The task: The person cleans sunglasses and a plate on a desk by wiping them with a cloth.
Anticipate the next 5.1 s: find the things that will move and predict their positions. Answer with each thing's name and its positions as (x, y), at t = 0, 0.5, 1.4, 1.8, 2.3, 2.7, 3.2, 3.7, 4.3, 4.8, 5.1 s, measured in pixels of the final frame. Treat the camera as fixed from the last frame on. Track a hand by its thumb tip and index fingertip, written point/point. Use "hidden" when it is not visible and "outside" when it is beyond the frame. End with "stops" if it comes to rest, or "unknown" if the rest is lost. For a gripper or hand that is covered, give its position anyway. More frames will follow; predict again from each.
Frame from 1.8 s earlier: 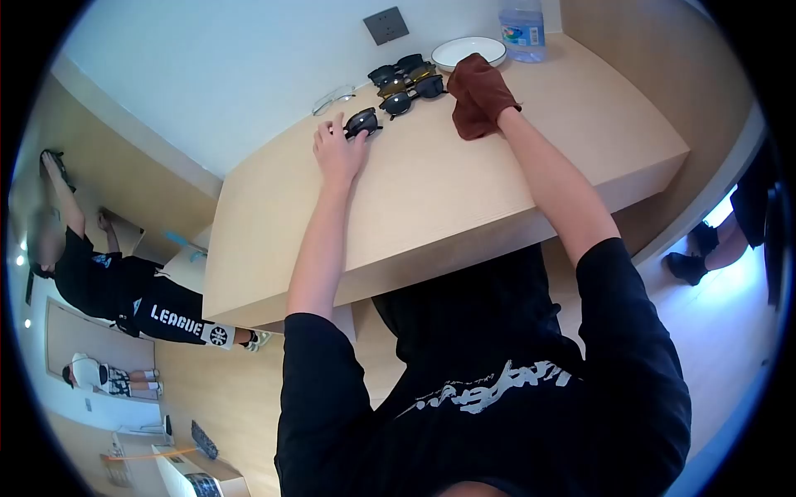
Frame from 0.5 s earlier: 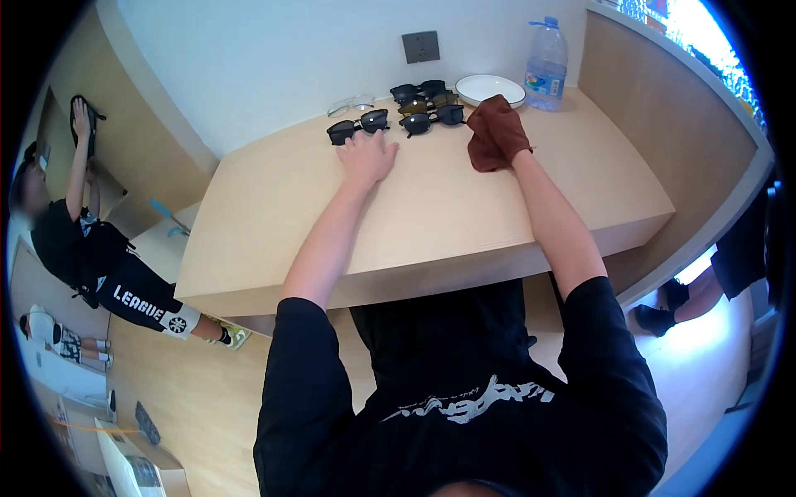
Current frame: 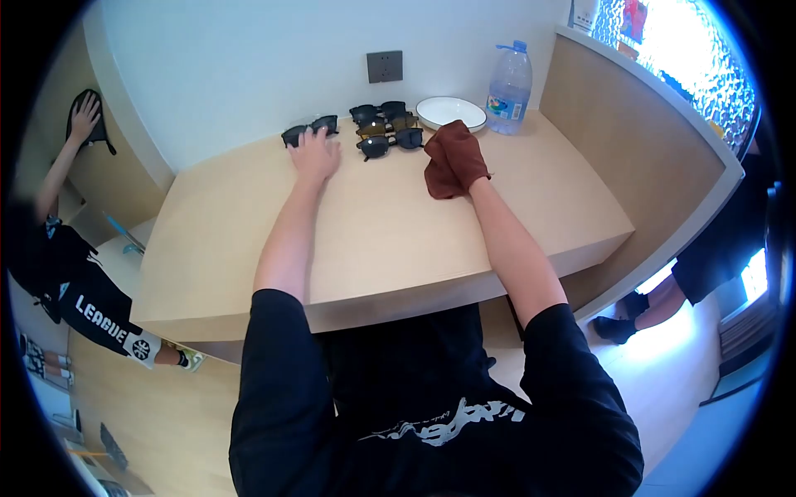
black sunglasses: (392, 142) (392, 142) (392, 142) (392, 142) (395, 140) (385, 140) (387, 147) (385, 142) (385, 124) (387, 114) (357, 109)
brown cloth: (454, 159) (454, 157) (454, 161) (455, 160) (443, 157) (425, 157) (430, 156) (432, 153) (433, 141) (426, 146) (419, 159)
right hand: (442, 130)/(440, 135) (441, 129)/(438, 138) (432, 154)/(432, 154) (434, 134)/(438, 141) (429, 151)/(428, 139) (400, 150)/(405, 146) (403, 140)/(411, 141) (421, 146)/(415, 144) (422, 138)/(420, 133) (405, 134)/(402, 128) (402, 129)/(409, 132)

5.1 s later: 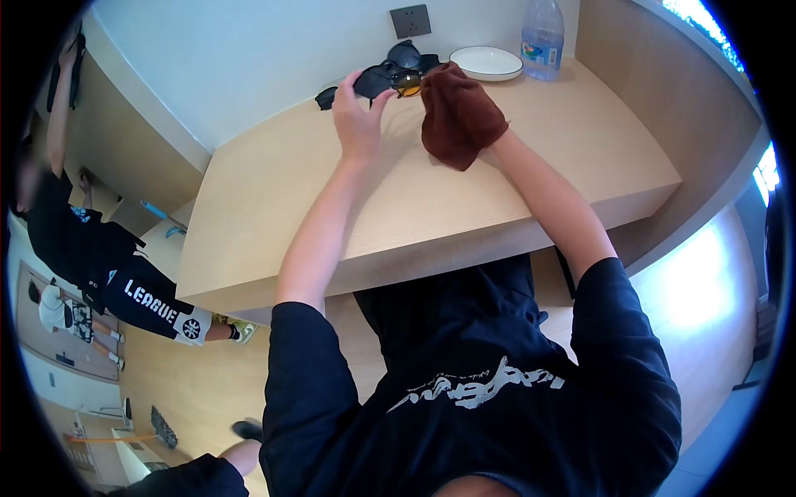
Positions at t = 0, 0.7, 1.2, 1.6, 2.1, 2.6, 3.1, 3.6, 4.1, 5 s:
black sunglasses: (388, 70) (431, 77) (397, 49) (358, 59) (360, 68) (367, 84) (364, 69) (359, 80) (363, 60) (376, 89)
brown cloth: (459, 116) (471, 111) (450, 78) (413, 83) (412, 86) (412, 86) (413, 84) (418, 95) (404, 92) (437, 126)
left hand: (394, 90)/(361, 72) (428, 111)/(401, 77) (395, 86)/(359, 56) (345, 69)/(346, 73) (359, 81)/(369, 91) (368, 83)/(366, 80) (368, 89)/(375, 94) (359, 88)/(376, 91) (361, 84)/(373, 83) (366, 93)/(382, 96)
right hand: (437, 86)/(445, 88) (460, 120)/(464, 103) (430, 86)/(428, 76) (401, 110)/(391, 96) (376, 99)/(374, 86) (392, 108)/(389, 93) (394, 118)/(387, 93) (397, 115)/(391, 93) (350, 71)/(356, 66) (424, 156)/(422, 148)

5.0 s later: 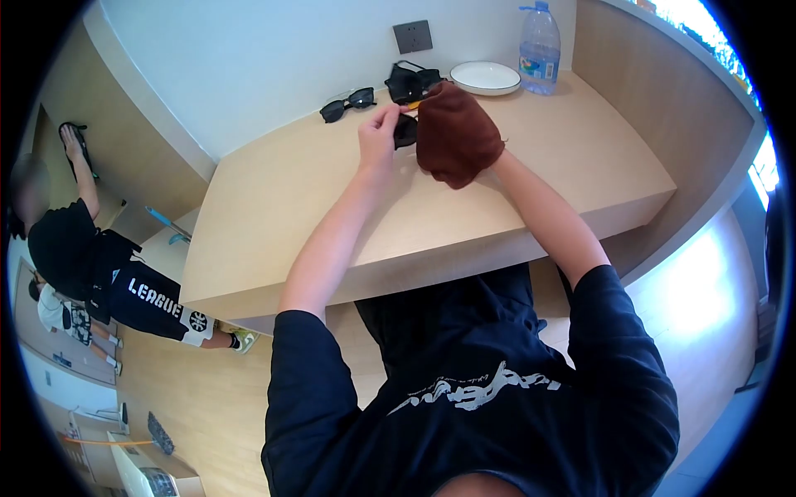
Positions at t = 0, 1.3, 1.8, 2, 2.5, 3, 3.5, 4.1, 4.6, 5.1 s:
black sunglasses: (405, 104) (416, 150) (416, 136) (410, 128) (455, 151) (455, 166) (475, 193) (443, 174) (442, 170) (434, 164)
brown cloth: (455, 134) (452, 195) (465, 181) (476, 161) (512, 149) (488, 176) (498, 159) (485, 175) stops
left hand: (394, 107)/(407, 110) (411, 149)/(425, 149) (404, 131)/(417, 142) (402, 125)/(414, 135) (446, 154)/(446, 166) (446, 168)/(444, 177) (470, 195)/(464, 197) (448, 178)/(441, 178) (442, 173)/(435, 169) (440, 168)/(394, 133)
right hand: (444, 158)/(443, 151) (446, 217)/(448, 214) (436, 184)/(449, 186) (449, 150)/(455, 158) (501, 135)/(505, 127) (465, 164)/(472, 151) (484, 153)/(490, 136) (460, 180)/(454, 158) (462, 184)/(454, 166) (462, 188)/(451, 167)

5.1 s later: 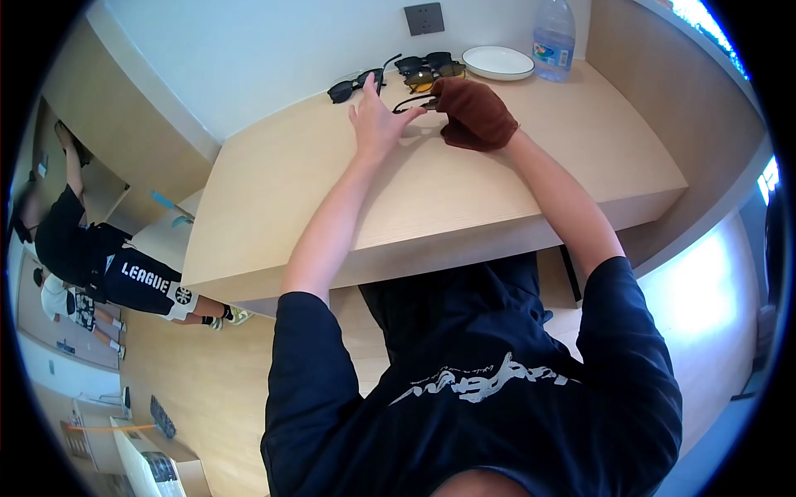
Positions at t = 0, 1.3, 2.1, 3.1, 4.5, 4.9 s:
black sunglasses: (413, 104) (364, 106) (358, 108) (355, 101) (368, 92) (368, 92)
yellow-lens sunglasses: (434, 77) (434, 77) (434, 77) (434, 77) (495, 66) (500, 77)
brown cloth: (475, 114) (497, 106) (495, 110) (490, 106) (491, 104) (501, 98)
left hand: (422, 111)/(368, 75) (361, 113)/(355, 101) (399, 113)/(384, 117) (403, 119)/(374, 106) (453, 88)/(436, 56) (455, 95)/(434, 75)
right hand: (447, 129)/(432, 104) (469, 122)/(482, 102) (471, 121)/(484, 111) (470, 120)/(483, 110) (471, 89)/(471, 85) (482, 95)/(483, 89)

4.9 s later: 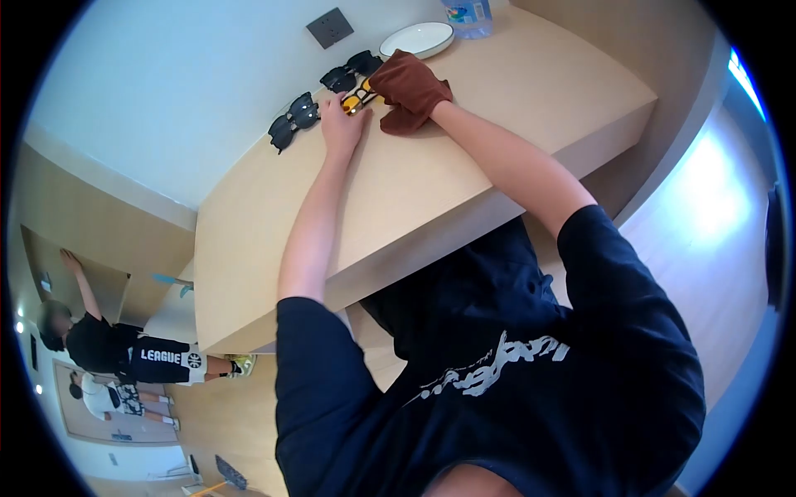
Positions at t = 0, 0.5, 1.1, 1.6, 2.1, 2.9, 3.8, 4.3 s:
yellow-lens sunglasses: (359, 96) (336, 112) (316, 111) (329, 131) (346, 124) (311, 120) (329, 127) (328, 120)
brown cloth: (410, 92) (396, 110) (394, 93) (381, 103) (404, 88) (383, 91) (373, 109) (373, 99)
left hand: (367, 106)/(342, 94) (357, 128)/(340, 115) (335, 131)/(320, 115) (349, 131)/(341, 121) (351, 129)/(350, 123) (309, 116)/(329, 123) (346, 119)/(344, 123) (344, 124)/(337, 132)
right hand: (389, 97)/(388, 91) (385, 138)/(375, 120) (352, 73)/(362, 87) (340, 98)/(336, 86) (369, 74)/(373, 72) (369, 98)/(356, 93) (351, 142)/(317, 125) (344, 71)/(338, 108)

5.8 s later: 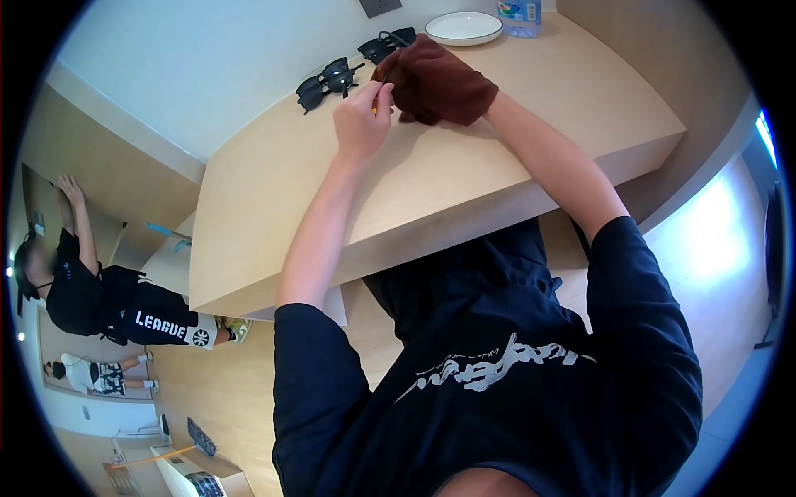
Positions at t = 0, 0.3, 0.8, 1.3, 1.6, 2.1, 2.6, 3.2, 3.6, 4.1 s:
yellow-lens sunglasses: (384, 89) (387, 90) (393, 87) (400, 83) (400, 104) (411, 92) (418, 120) (424, 131) (423, 137) (415, 117)
brown cloth: (438, 82) (441, 87) (447, 99) (441, 92) (442, 95) (454, 92) (475, 119) (470, 138) (470, 135) (459, 134)
left hand: (393, 86)/(386, 96) (394, 85)/(397, 100) (380, 78)/(395, 91) (396, 86)/(406, 98) (389, 82)/(402, 95) (407, 89)/(416, 95) (406, 103)/(420, 112) (413, 113)/(425, 120) (415, 111)/(427, 113) (406, 112)/(419, 113)
right hand: (398, 69)/(391, 83) (398, 64)/(385, 82) (400, 91)/(402, 85) (418, 110)/(415, 89) (415, 115)/(413, 95) (416, 92)/(423, 72) (451, 132)/(454, 117) (448, 159)/(438, 152) (446, 148)/(442, 139) (433, 149)/(418, 142)

